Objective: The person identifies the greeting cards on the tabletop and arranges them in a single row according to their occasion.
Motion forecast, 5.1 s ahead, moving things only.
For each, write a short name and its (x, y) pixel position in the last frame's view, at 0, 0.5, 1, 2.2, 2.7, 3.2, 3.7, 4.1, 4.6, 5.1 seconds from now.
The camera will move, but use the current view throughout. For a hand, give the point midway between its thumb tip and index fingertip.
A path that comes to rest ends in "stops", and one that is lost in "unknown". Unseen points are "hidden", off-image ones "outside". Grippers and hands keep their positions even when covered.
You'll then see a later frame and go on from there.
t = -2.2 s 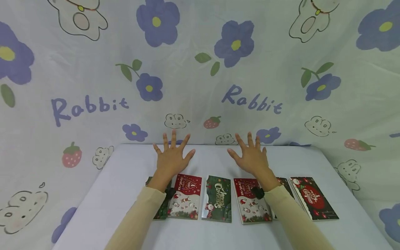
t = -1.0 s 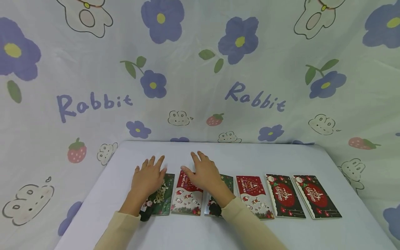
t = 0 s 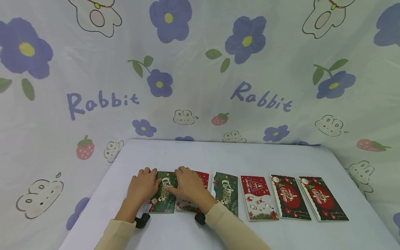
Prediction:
green Christmas card: (164, 192) (164, 191) (164, 192) (164, 191) (163, 191) (164, 191) (164, 190) (166, 186) (171, 178) (169, 175)
left hand: (151, 177) (150, 176) (152, 179) (152, 180) (150, 178) (151, 175) (152, 174) (151, 169) (155, 175) (154, 173)
right hand: (163, 181) (163, 181) (162, 183) (162, 181) (162, 176) (164, 175) (164, 174) (167, 169) (174, 163) (173, 165)

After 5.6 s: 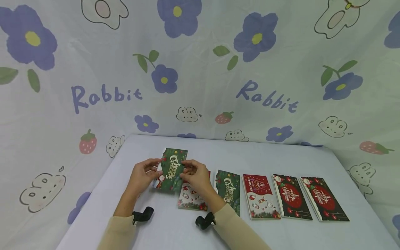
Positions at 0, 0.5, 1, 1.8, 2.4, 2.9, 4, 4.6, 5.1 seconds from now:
green Christmas card: (171, 169) (171, 168) (174, 154) (178, 150) stops
left hand: (155, 167) (153, 167) (155, 155) (161, 154) (161, 156) (162, 156) (161, 156) (168, 150) (193, 158)
right hand: (173, 170) (173, 170) (175, 156) (178, 154) (178, 156) (177, 157) (177, 156) (186, 150) (205, 151)

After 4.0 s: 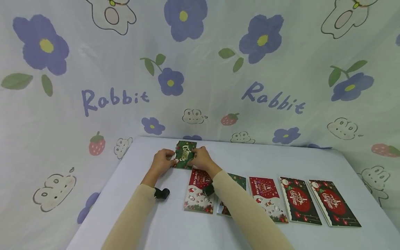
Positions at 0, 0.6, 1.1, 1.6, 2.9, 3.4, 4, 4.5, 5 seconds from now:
green Christmas card: (233, 194) (233, 194) (233, 194) (233, 194) (231, 185) (231, 184) (234, 181) (240, 175) (240, 174)
left hand: (167, 158) (174, 152) (199, 160) (216, 170) (217, 166) (216, 166) (216, 165) (223, 170) (224, 172)
right hand: (183, 158) (191, 152) (210, 152) (230, 161) (237, 165) (235, 167) (236, 164) (247, 160) (247, 159)

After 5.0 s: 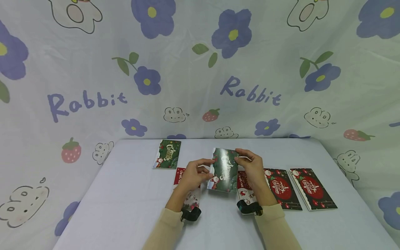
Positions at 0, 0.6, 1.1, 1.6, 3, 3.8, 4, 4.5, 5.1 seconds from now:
green Christmas card: (223, 169) (215, 164) (212, 161) (209, 163) (190, 150) (190, 153) stops
left hand: (207, 169) (200, 164) (195, 163) (193, 164) (175, 151) (176, 156) stops
right hand: (230, 154) (219, 158) (214, 162) (213, 164) (190, 151) (190, 156) stops

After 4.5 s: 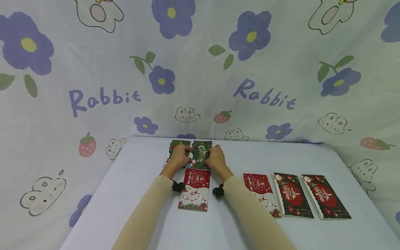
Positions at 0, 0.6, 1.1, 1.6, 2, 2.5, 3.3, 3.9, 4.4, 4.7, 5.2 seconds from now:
red and white Christmas card: (195, 189) (195, 189) (195, 189) (195, 189) (195, 189) (195, 189) (194, 188) (196, 187) (195, 188) (199, 185) (208, 174)
left hand: (185, 155) (185, 156) (185, 156) (185, 154) (185, 153) (179, 166) (179, 172) (181, 168) (181, 169) (183, 166) (193, 171)
right hand: (199, 157) (199, 157) (199, 157) (202, 157) (202, 157) (201, 168) (202, 172) (204, 169) (202, 170) (203, 167) (216, 159)

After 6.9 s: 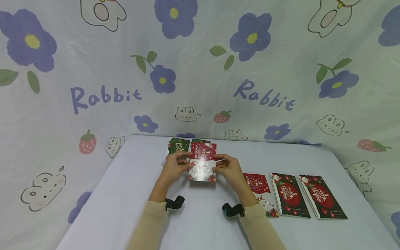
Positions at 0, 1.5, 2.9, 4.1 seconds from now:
red and white Christmas card: (202, 162) (223, 152) stops
left hand: (186, 161) (207, 151) (208, 154) (208, 156)
right hand: (206, 164) (224, 152) (223, 155) (224, 156)

